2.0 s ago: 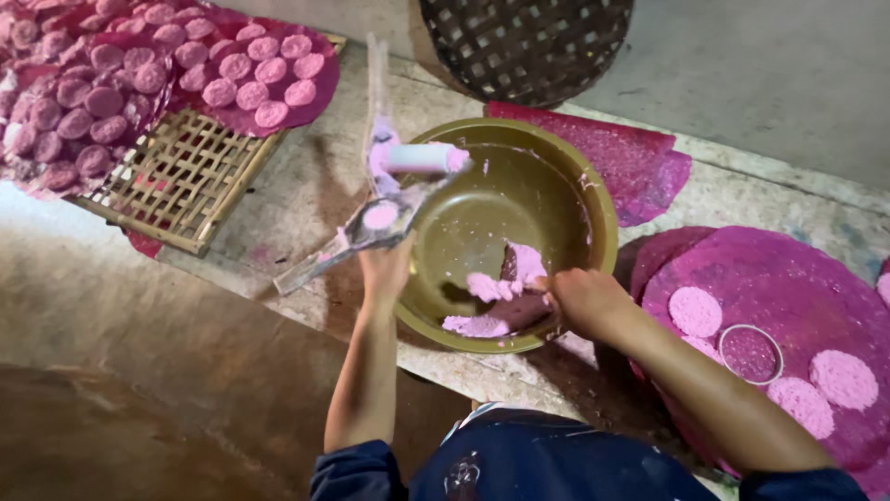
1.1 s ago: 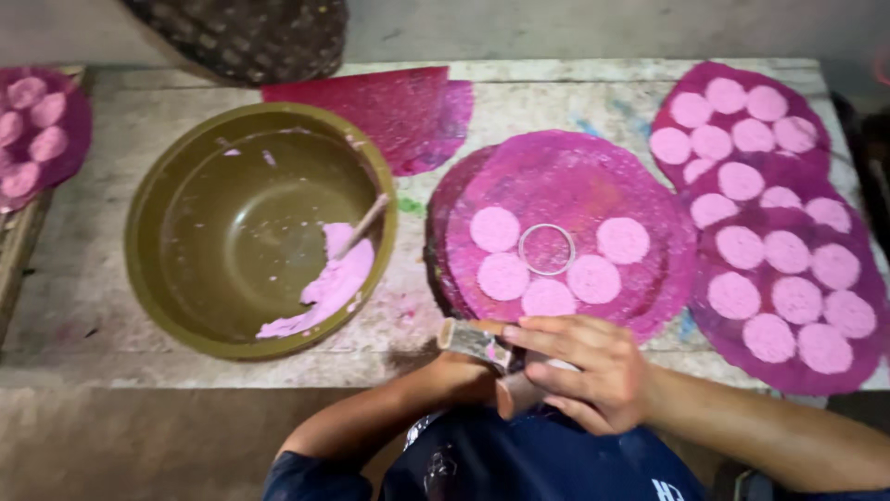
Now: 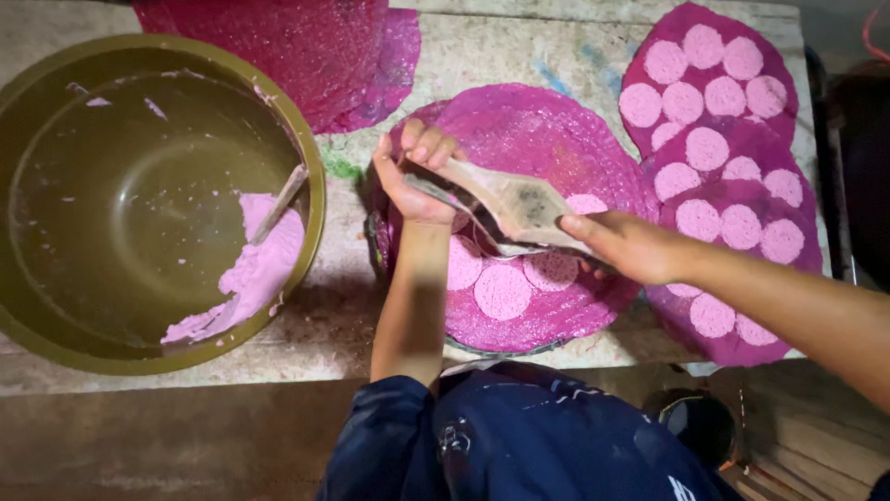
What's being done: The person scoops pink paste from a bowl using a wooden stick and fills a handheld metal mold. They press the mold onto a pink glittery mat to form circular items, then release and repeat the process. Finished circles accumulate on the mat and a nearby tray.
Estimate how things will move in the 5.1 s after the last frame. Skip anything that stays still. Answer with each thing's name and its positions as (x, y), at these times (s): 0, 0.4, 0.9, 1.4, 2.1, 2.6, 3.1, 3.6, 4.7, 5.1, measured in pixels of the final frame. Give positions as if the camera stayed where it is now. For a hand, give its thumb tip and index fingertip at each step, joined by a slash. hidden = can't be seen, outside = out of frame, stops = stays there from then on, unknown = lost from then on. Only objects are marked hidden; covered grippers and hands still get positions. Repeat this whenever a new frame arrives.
handheld press mold with brass nozzle: (517, 212) (526, 214) (508, 205) (514, 197) (626, 168) (755, 221) (771, 228) (662, 208) (570, 169) (619, 157)
white ring: (501, 242) (501, 242) (501, 242) (501, 242) (519, 232) (521, 234) (552, 184) (547, 200) stops
left hand: (384, 139)/(409, 151) (416, 148)/(434, 160) (390, 125)/(413, 142) (409, 121)/(427, 136) (525, 256)/(501, 193) (540, 263)/(525, 182) (562, 216)/(551, 138) (605, 158)/(606, 128) (489, 87)/(494, 111) (530, 86)/(554, 94)
right hand: (569, 220)/(578, 263) (577, 225)/(593, 261) (550, 224)/(556, 242) (567, 209)/(576, 243) (686, 253)/(627, 246) (780, 316)/(708, 290) (785, 314)/(712, 299) (710, 251)/(666, 285) (615, 186)/(617, 198) (672, 171)/(674, 195)

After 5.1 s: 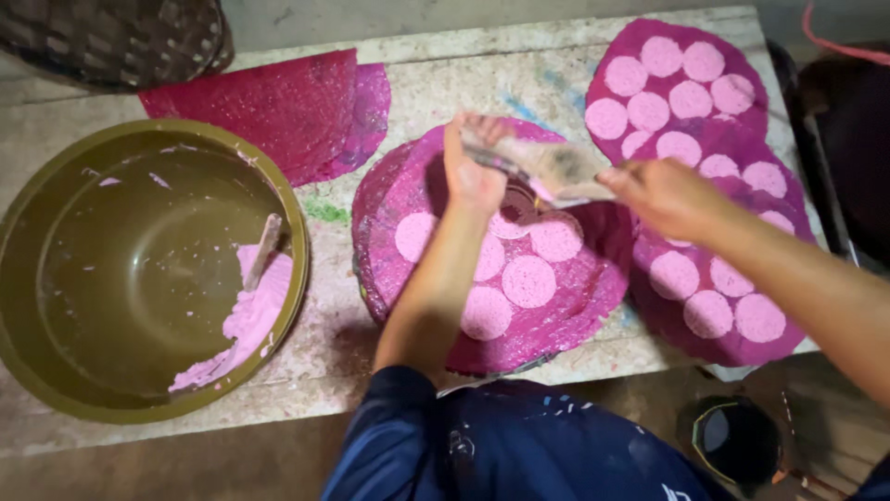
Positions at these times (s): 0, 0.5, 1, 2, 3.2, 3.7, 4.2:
handheld press mold with brass nozzle: (553, 170) (528, 484) outside (26, 438) outside (45, 391) (20, 379)
wooden stick: (263, 250) (263, 250) (263, 250) (258, 359) (241, 346) (133, 352) (91, 360)
left hand: (459, 117)/(482, 121) (635, 472)/(614, 438) outside (66, 402)/(9, 389) outside (97, 395)/(43, 352) (66, 370)/(14, 337)
right hand: (605, 177)/(618, 199) outside/(608, 417) outside (222, 369)/(242, 366) (207, 383)/(217, 354) (79, 407)/(78, 390) (45, 401)/(71, 359)

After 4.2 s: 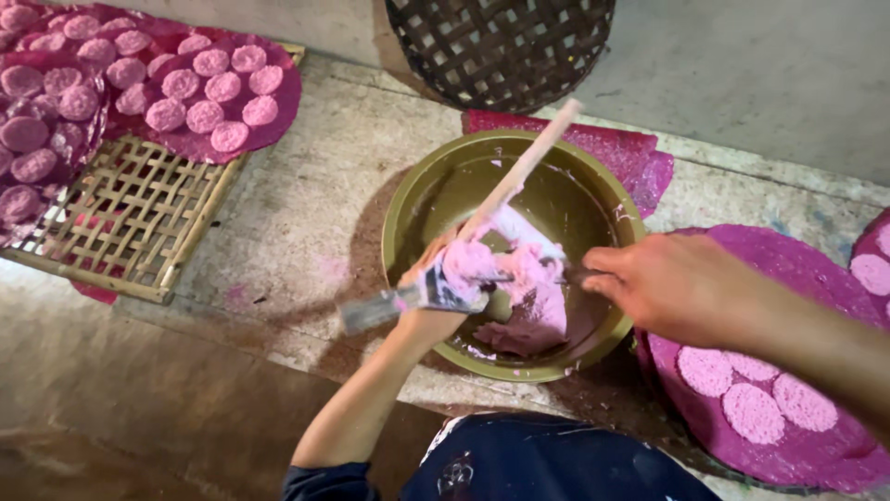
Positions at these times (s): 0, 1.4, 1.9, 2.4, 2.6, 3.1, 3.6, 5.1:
handheld press mold with brass nozzle: (456, 267) (469, 269) (435, 211) (452, 205) (464, 196) (435, 228) (635, 358) (857, 302)
wooden stick: (549, 274) (519, 288) (492, 289) (507, 280) (556, 239) (552, 322) (611, 272) (611, 272)
left hand: (486, 275)/(473, 236) (487, 276)/(479, 230) (456, 220)/(444, 192) (462, 216)/(440, 178) (457, 216)/(430, 161) (455, 270)/(451, 242) (609, 390)/(617, 355) (783, 209)/(808, 204)
right hand: (596, 284)/(591, 265) (554, 305)/(547, 292) (518, 315)/(506, 277) (524, 302)/(515, 273) (566, 259)/(547, 233) (570, 303)/(561, 296) (785, 396)/(773, 322) outside/(864, 383)

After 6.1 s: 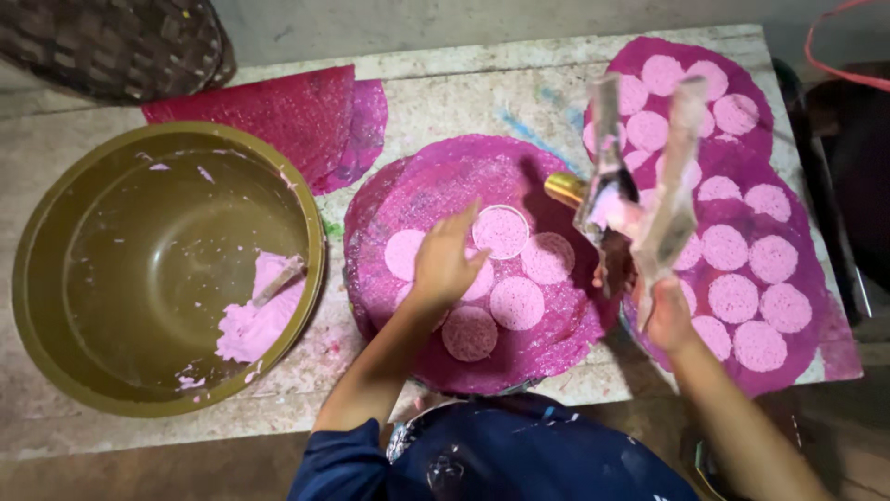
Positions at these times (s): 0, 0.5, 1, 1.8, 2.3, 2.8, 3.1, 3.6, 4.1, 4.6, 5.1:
handheld press mold with brass nozzle: (637, 202) (705, 255) (711, 277) (673, 279) (489, 306) (422, 277) (423, 284) (414, 265) (433, 257) (419, 258) (559, 235)
white ring: (501, 231) (474, 199) (429, 204) (426, 297) (433, 302) stops
left hand: (488, 252)/(473, 202) (489, 237)/(444, 159) (371, 240)/(378, 224) (439, 326)/(406, 256) (328, 237)/(419, 199) (304, 235)/(320, 229) (317, 241)/(330, 235) (302, 210)/(319, 215) (326, 208)/(340, 210) (308, 205)/(341, 189) (443, 332)/(400, 253)
right hand: (673, 280)/(611, 246) (717, 341)/(668, 289) (716, 365)/(666, 308) (683, 367)/(626, 311) (574, 322)/(538, 335) (485, 283)/(514, 317) (465, 291)/(507, 344) (456, 286)/(478, 287) (475, 274)/(499, 288) (479, 285)/(480, 273) (609, 316)/(556, 291)

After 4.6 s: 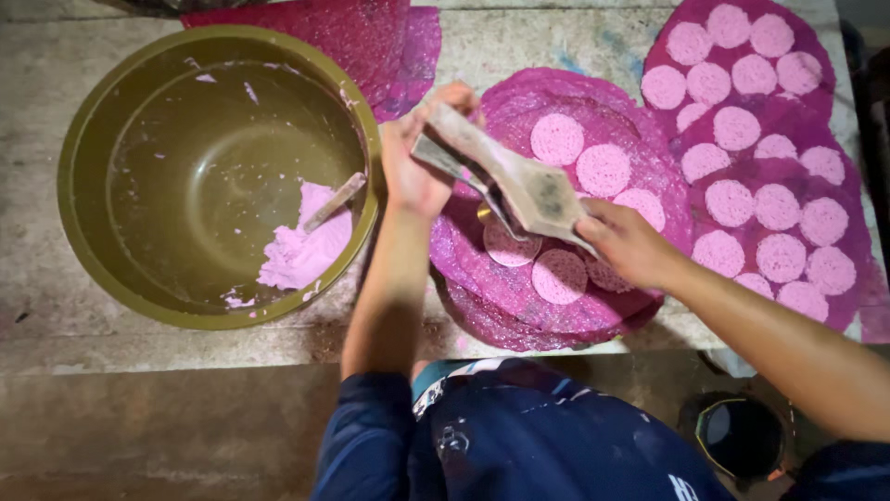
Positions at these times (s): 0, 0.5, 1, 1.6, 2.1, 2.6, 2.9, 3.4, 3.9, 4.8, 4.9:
handheld press mold with brass nozzle: (521, 188) (687, 171) (714, 180) (529, 181) (493, 181) (481, 168) (505, 165) (507, 151) (580, 105) (701, 175) (693, 171)
white ring: (512, 238) (518, 234) (490, 185) (483, 200) (483, 200) (483, 200) (483, 200) (483, 200) (483, 200) (500, 194) (497, 195)
left hand: (418, 116)/(455, 102) (524, 270)/(485, 186) (503, 215)/(466, 141) (424, 100)/(449, 105) (394, 122)/(408, 141) (383, 100)/(397, 122) (409, 99)/(420, 121) (427, 89)/(438, 103) (456, 185)/(446, 125) (491, 224)/(499, 156) (495, 230)/(492, 147)
right hand: (580, 221)/(569, 213) (741, 257)/(665, 232) (763, 265)/(688, 232) (576, 183)/(573, 234) (539, 183)/(555, 215) (521, 175)/(526, 193) (545, 167)/(555, 187) (556, 154)/(559, 182) (626, 145)/(602, 179) (718, 244)/(662, 247) (711, 242)/(652, 249)

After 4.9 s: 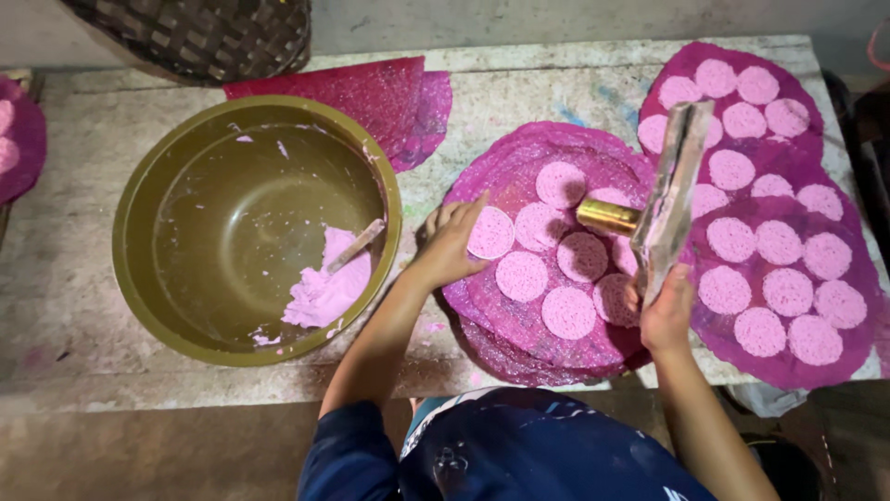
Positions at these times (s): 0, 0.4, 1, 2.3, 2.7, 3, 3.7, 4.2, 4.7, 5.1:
handheld press mold with brass nozzle: (665, 206) (552, 114) (424, 160) (402, 156) (402, 156) (402, 156) (402, 156) (402, 156) (402, 156) (420, 121)
white ring: (487, 231) (455, 313) (414, 350) (393, 348) (393, 348) (393, 348) (393, 348) (393, 348) (393, 348) (433, 362)
round pink mesh mat with paste circles: (560, 245) (560, 245) (560, 245) (575, 251) (691, 206) (792, 162) (679, 125) stops
round tray stacked with pink mats: (559, 257) (559, 257) (559, 257) (559, 257) (559, 257) (559, 257) (600, 252) (571, 278) (549, 309) (549, 309)
left hand: (490, 266)/(483, 191) (463, 350)/(433, 268) (431, 366)/(404, 314) (488, 266)/(479, 269) (624, 178)/(608, 175) (716, 123)/(701, 124) (503, 172)/(484, 166) (458, 307)/(434, 285) (366, 361)/(358, 357) (420, 370)/(420, 361)
right hand: (688, 269)/(638, 279) (568, 182)/(557, 190) (445, 171)/(446, 159) (678, 201)/(684, 195) (847, 141)/(853, 136) outside (731, 168)/(733, 155) (668, 271)/(674, 241) (440, 218)/(435, 188) (424, 153)/(432, 139)

